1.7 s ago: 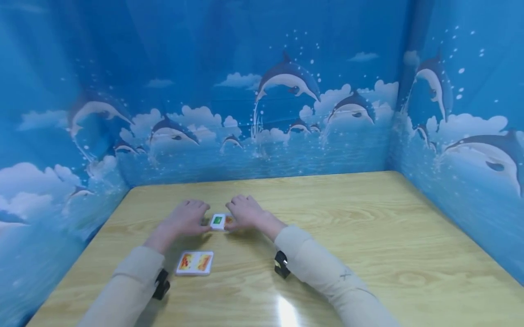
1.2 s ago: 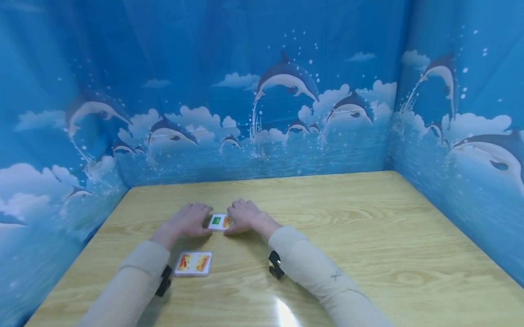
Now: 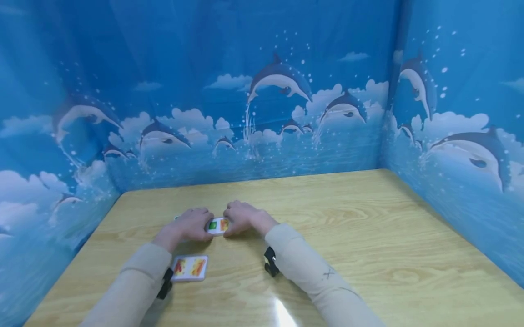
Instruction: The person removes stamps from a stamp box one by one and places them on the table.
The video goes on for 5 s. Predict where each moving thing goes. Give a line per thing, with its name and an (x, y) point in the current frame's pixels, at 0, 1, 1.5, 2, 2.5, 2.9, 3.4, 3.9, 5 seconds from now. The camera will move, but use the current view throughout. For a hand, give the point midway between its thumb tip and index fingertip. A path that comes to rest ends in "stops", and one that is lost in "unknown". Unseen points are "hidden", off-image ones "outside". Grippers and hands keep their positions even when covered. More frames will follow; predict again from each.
clear plastic lid: (218, 224) (218, 226) (218, 225) (218, 225) (218, 225) (220, 225) (239, 224) (246, 234) (240, 248)
right hand: (225, 229) (223, 227) (223, 228) (223, 228) (221, 227) (222, 226) (239, 220) (249, 228) (243, 246)

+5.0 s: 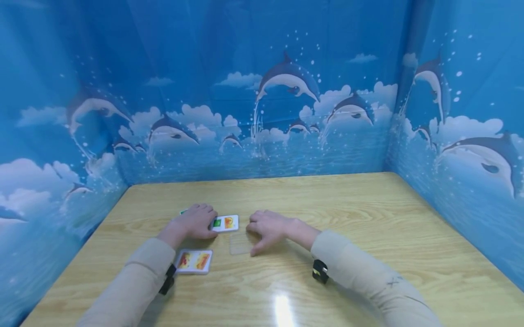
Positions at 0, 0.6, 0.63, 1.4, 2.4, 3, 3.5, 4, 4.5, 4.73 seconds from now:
right hand: (248, 242) (246, 223) (246, 222) (236, 212) (230, 220) (230, 221) (228, 218) (229, 217) (232, 215) (235, 214)

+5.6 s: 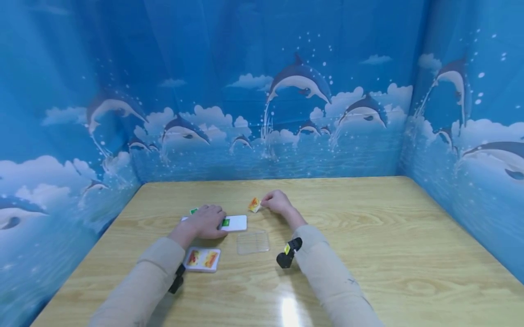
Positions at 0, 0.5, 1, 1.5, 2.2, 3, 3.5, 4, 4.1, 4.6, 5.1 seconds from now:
green stamp: (226, 222) (226, 222) (226, 222) (226, 222) (226, 222) (226, 222) (227, 220) (228, 218) (228, 218) (230, 214) (235, 204)
right hand: (261, 204) (259, 207) (260, 206) (247, 204) (226, 212) (225, 220) (226, 219) (228, 217) (229, 217) (234, 214) (238, 205)

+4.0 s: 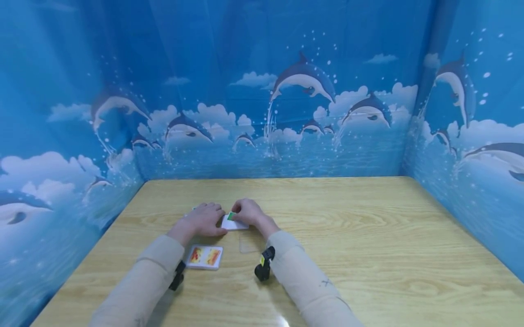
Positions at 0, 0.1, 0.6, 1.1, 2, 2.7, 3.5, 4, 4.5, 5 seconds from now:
green stamp: (231, 216) (231, 216) (233, 212) (237, 203) (236, 209) stops
left hand: (226, 223) (226, 224) (226, 224) (225, 223) (226, 221) (226, 207) (246, 236) (249, 243) (249, 244) (248, 237)
right hand: (231, 215) (232, 215) (236, 212) (240, 204) (242, 203) (253, 199) (261, 229) (261, 238) (260, 240) (259, 235)

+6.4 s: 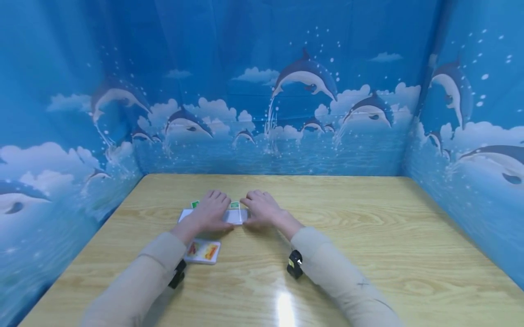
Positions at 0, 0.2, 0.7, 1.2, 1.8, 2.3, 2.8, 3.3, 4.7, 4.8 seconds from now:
right hand: (241, 212) (239, 212) (239, 215) (238, 217) (237, 219) (237, 219) (239, 218) (242, 216) (210, 235) (209, 237)

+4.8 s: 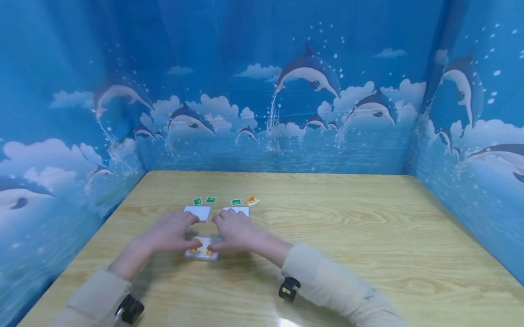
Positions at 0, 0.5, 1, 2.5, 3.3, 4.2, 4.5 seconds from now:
left hand: (199, 233) (202, 244) (201, 250) (205, 245) stops
right hand: (211, 235) (208, 247) (212, 251) (212, 248) (212, 249) stops

